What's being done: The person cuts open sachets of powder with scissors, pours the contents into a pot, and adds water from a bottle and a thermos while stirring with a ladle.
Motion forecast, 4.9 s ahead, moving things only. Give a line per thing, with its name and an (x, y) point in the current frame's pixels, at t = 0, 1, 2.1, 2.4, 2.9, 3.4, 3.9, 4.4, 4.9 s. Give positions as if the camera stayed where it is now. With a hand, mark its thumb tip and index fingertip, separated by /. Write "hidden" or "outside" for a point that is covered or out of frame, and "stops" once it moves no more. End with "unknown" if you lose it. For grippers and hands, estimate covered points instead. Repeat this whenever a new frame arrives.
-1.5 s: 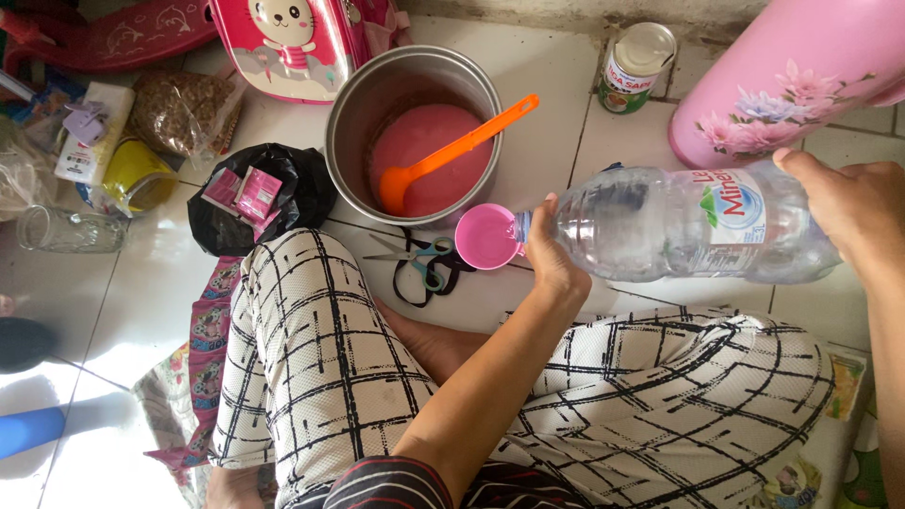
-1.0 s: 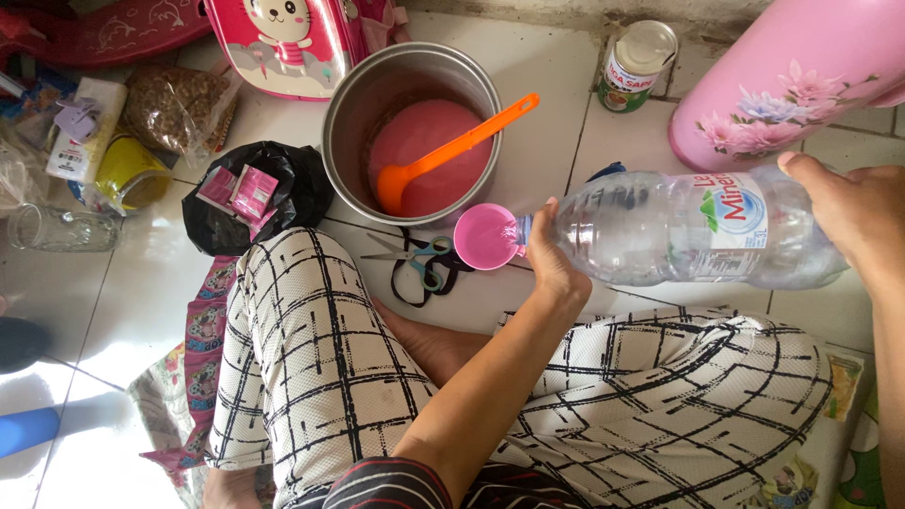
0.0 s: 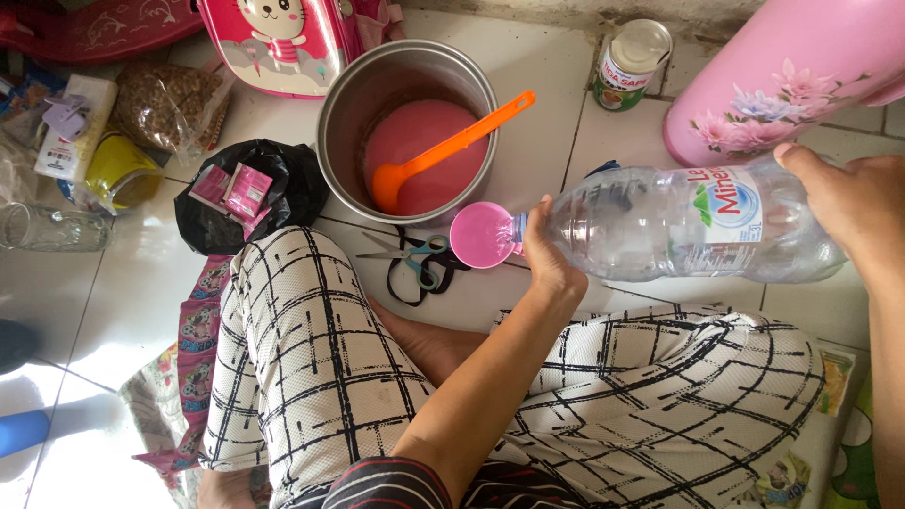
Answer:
clear plastic water bottle: (686, 223) (597, 150) outside outside outside outside outside (9, 238) outside
pink plastic cup: (482, 235) (482, 235) (487, 190) (393, 85) (403, 104) (382, 85) (208, 95) (245, 111) (226, 114)
left hand: (545, 200)/(557, 200) (555, 129)/(526, 77) outside outside outside outside outside outside (115, 115)/outside
right hand: (786, 156)/(816, 207) (685, 180)/(677, 145) (532, 195)/(563, 231) (429, 92)/(448, 122) (399, 130)/(418, 124) (398, 126)/(405, 104) (230, 92)/(259, 106) (264, 105)/(296, 113) (552, 199)/(560, 198)

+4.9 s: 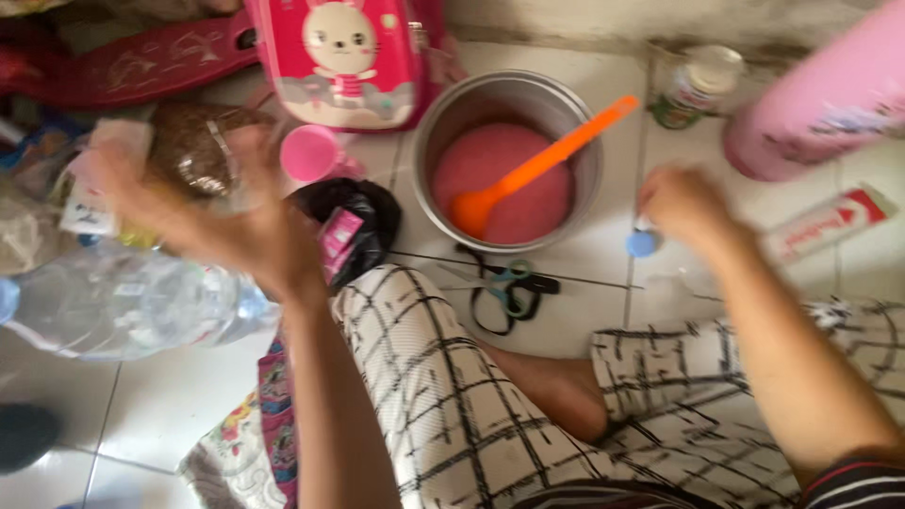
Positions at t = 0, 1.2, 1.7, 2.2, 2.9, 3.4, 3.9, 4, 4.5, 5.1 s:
clear plastic water bottle: (130, 300) (119, 327) (94, 329) (108, 324) (151, 341) (78, 317) stops
light blue bottle cap: (642, 243) outside outside outside outside outside stops
black plastic bag: (351, 229) (351, 229) (351, 229) (351, 229) (351, 229) (333, 226) (354, 213) (349, 217) (298, 265) (312, 267)
bunch of empty pink sachets: (338, 238) (338, 238) (338, 238) (338, 238) (338, 238) (338, 238) (304, 255) (297, 259) (250, 284) hidden
left hand: (258, 156)/(124, 162) (47, 289)/outside (40, 295)/outside (54, 286)/outside (26, 287)/outside (220, 257)/(205, 256) (257, 275)/(233, 238) (226, 281)/(206, 244) (209, 294)/(185, 264) (251, 293)/(239, 275)
right hand: (632, 211)/(637, 209) (36, 304)/outside outside (8, 312)/outside outside/(17, 271) (131, 190)/(184, 186) (310, 263)/(299, 255) (310, 256)/(300, 248) (268, 264)/(245, 272) (287, 273)/(289, 273)

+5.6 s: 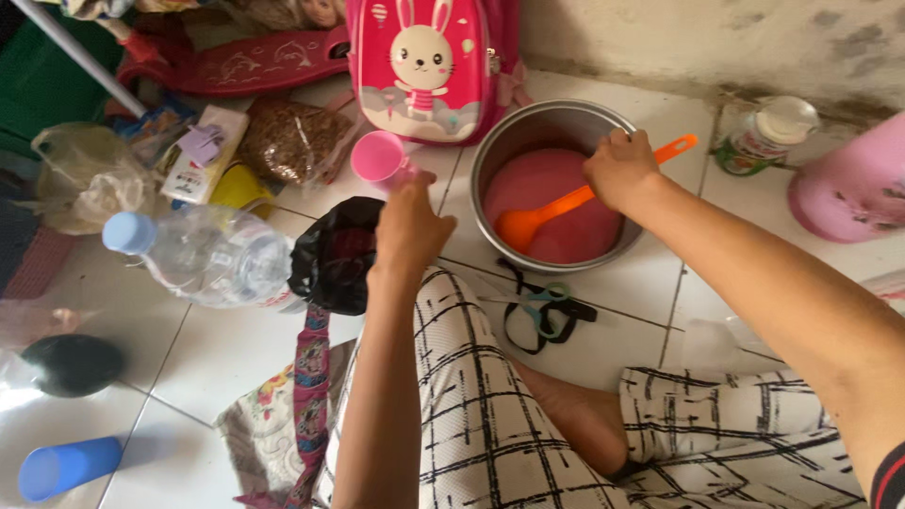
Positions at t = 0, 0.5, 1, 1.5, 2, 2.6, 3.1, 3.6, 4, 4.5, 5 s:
orange plastic ladle: (580, 197) (596, 192) (544, 183) (601, 165) (554, 199) (584, 178) (578, 240) (652, 269) (642, 215) (663, 210) (634, 238)
metal pot: (557, 185) (560, 187) (562, 186) (557, 185) (560, 188) (567, 193) (578, 197) (591, 195) (591, 188) stops
left hand: (449, 218)/(424, 175) (476, 185)/(467, 165) (467, 188)/(464, 167) (468, 188)/(460, 173) (470, 181)/(465, 180) (476, 182)/(472, 176) (486, 178)/(482, 171) (499, 169)/(495, 162) (502, 158)/(501, 149) (501, 155)/(502, 146) (498, 159)/(495, 148)
right hand: (599, 180)/(599, 181) (606, 199)/(604, 186) (560, 220)/(536, 210) (581, 146)/(590, 156) (559, 211)/(553, 198) (587, 219)/(582, 198) (596, 282)/(586, 258) (679, 315)/(667, 293) (653, 265)/(642, 246) (667, 238)/(663, 222) (655, 229)/(641, 226)

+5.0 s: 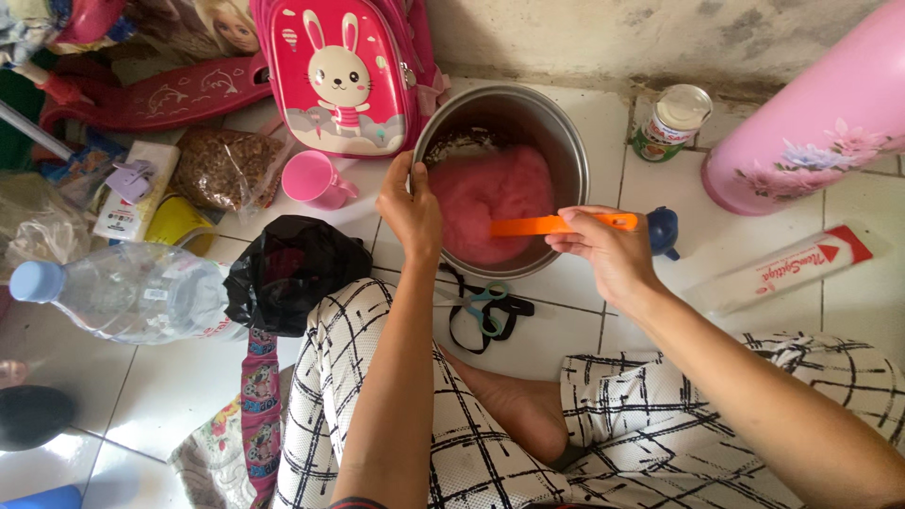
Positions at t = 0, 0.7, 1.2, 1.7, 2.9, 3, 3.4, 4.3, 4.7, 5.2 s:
orange plastic ladle: (544, 225) (543, 175) (555, 195) (541, 223) (565, 208) (571, 222) (523, 214) (559, 187) (564, 227) (523, 184)
right hand: (572, 212)/(562, 211) (586, 226)/(579, 203) (577, 238)/(572, 219) (561, 214)/(554, 209) (591, 237)/(584, 220) (593, 235)/(586, 222) (553, 211)/(546, 204) (583, 227)/(576, 211) (586, 218)/(578, 213) (558, 199)/(552, 183)

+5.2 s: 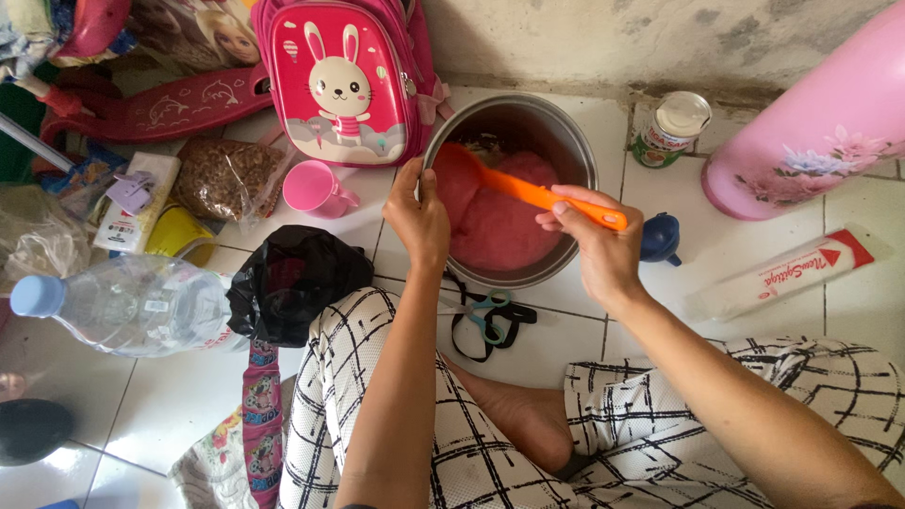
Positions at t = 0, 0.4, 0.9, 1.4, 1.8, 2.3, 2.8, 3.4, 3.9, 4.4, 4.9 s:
orange plastic ladle: (526, 191) (556, 185) (571, 239) (529, 196) (552, 182) (576, 232) (527, 196) (573, 201) (551, 226) (538, 181) (571, 197)
right hand: (561, 206)/(555, 190) (583, 227)/(572, 209) (594, 233)/(585, 226) (573, 212)/(565, 198) (580, 228)/(566, 211) (596, 223)/(589, 218) (565, 204)/(559, 190) (593, 230)/(585, 217) (576, 216)/(568, 212) (574, 204)/(567, 193) (597, 232)/(585, 218)

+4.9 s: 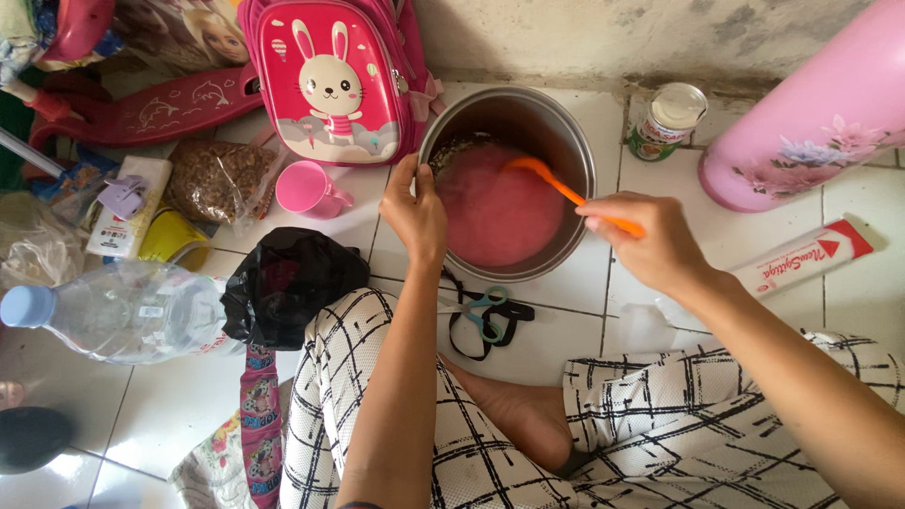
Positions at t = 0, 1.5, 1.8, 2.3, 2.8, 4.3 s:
orange plastic ladle: (566, 189) (556, 193) (555, 207) (523, 183) (544, 168) (508, 172)
right hand: (592, 224)/(581, 211) (576, 198)/(569, 190) (580, 191)/(571, 189) (573, 189)/(567, 177) (563, 201)/(553, 190) (536, 209)/(527, 198)

